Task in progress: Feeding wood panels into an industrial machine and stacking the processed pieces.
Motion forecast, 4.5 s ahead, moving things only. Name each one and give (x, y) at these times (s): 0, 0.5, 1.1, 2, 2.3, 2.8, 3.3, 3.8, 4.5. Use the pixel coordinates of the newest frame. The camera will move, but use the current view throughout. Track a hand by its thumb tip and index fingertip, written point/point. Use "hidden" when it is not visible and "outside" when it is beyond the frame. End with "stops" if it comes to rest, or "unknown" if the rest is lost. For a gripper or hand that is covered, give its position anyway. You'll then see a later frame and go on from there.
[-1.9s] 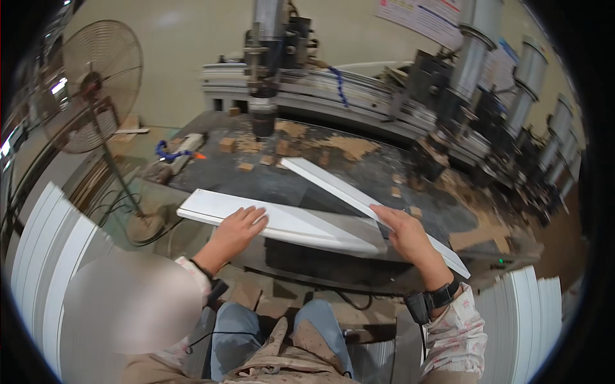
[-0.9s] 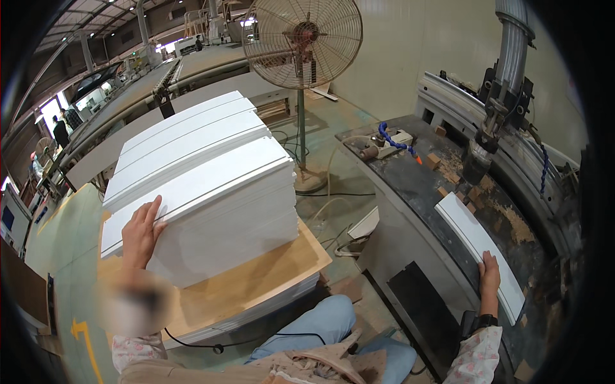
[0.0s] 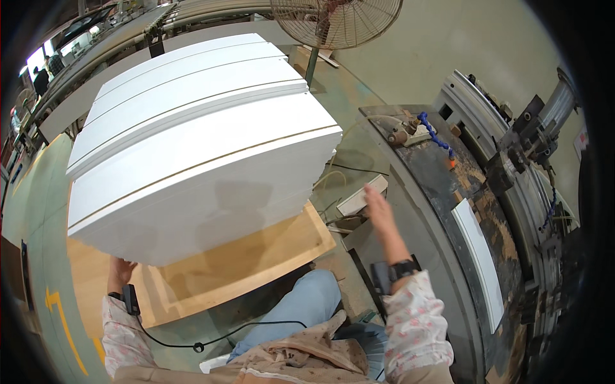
right hand: (371, 194)/(367, 187) (316, 200)/(309, 197) (307, 209)/(303, 200) (303, 210)/(300, 197) (329, 179)/(321, 180) (327, 172)/(316, 172) (341, 154)/(327, 150) (336, 148)/(320, 150) (362, 106)/(326, 110)

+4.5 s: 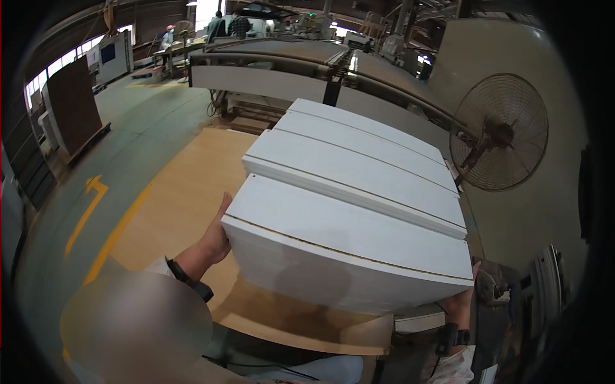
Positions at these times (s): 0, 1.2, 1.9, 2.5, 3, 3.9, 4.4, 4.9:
white grooved wood panel: hidden hidden hidden hidden outside outside hidden (468, 337)
left hand: (223, 192)/(253, 195) outside outside outside outside outside (351, 275)/(373, 273) (321, 248)/(338, 221)

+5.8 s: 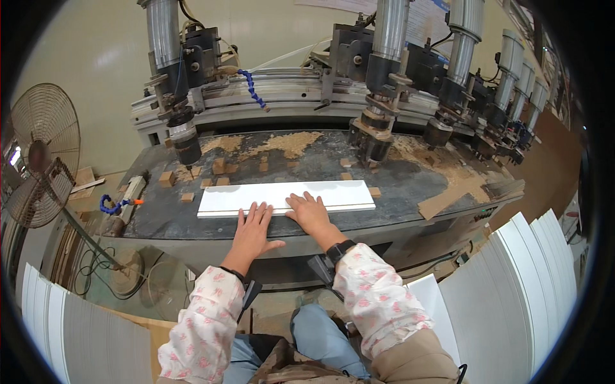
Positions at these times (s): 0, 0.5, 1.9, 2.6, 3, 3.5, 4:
white grooved wood panel: (286, 198) (287, 196) (65, 353) (64, 362) (61, 357) stops
white grooved wood panel: (434, 312) (434, 312) (261, 202) (260, 203) (266, 201) (278, 199) (276, 200)
right hand: (290, 218)/(292, 201) (411, 361)/(430, 329) (282, 210)/(274, 198) (283, 206)/(276, 193) (265, 214)/(266, 199) (329, 246)/(325, 221) (418, 357)/(427, 331)

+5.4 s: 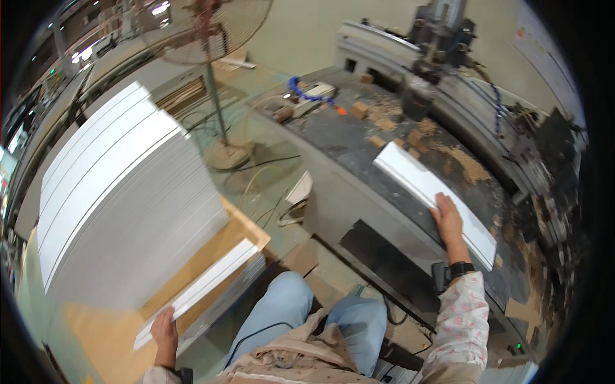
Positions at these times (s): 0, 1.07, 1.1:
white grooved wood panel: (196, 292) (203, 272) (205, 272)
left hand: (173, 319)/(172, 309) (197, 302)/(191, 284) (199, 300)/(192, 283)

